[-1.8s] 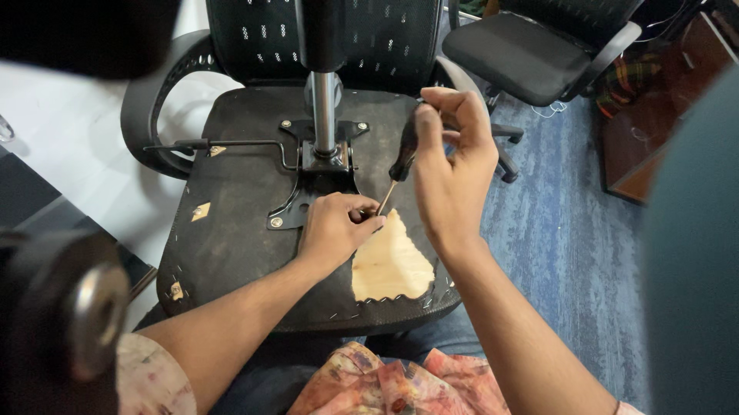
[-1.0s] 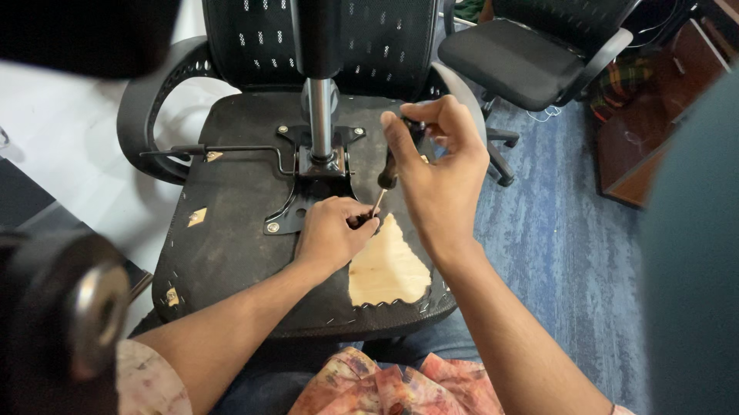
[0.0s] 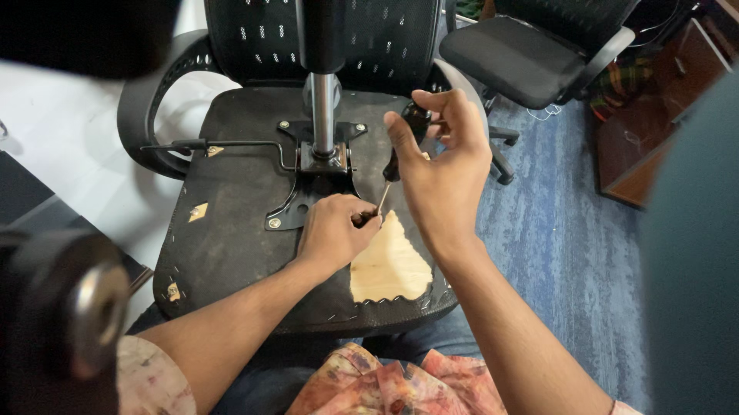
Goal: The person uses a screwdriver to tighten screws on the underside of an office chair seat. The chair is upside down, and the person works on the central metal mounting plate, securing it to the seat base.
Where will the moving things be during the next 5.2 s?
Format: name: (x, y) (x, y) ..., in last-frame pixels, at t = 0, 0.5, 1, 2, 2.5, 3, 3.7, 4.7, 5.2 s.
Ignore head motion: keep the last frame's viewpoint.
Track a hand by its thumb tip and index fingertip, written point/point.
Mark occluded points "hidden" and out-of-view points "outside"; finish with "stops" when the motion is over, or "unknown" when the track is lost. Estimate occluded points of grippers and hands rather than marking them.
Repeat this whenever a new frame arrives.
right hand: (393, 119)/(419, 105) (396, 112)/(417, 101) (406, 114)/(415, 104) (396, 122)/(401, 100) (392, 115)/(397, 99) (400, 117)/(407, 109) (403, 111)/(422, 111) (410, 117)/(418, 99) (395, 121)/(410, 119)

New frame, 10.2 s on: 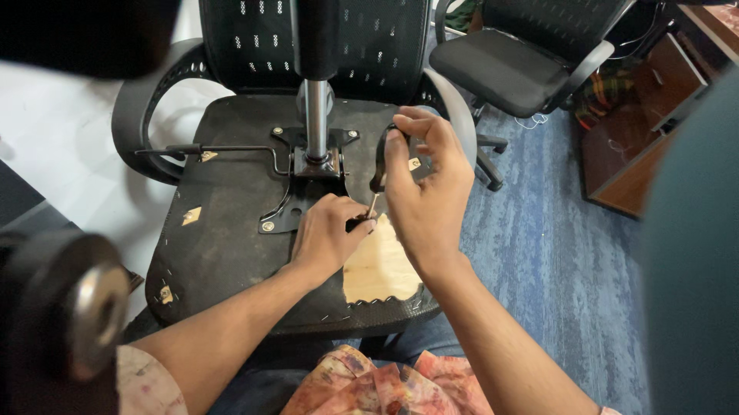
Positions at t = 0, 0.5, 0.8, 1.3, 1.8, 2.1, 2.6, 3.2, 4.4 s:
right hand: (394, 136)/(400, 125) (411, 134)/(417, 121) (408, 132)/(424, 130) (407, 132)/(412, 128) (390, 133)/(406, 131) (400, 132)/(398, 119) (408, 129)/(411, 118) (393, 131)/(414, 135) (410, 126)/(411, 111)

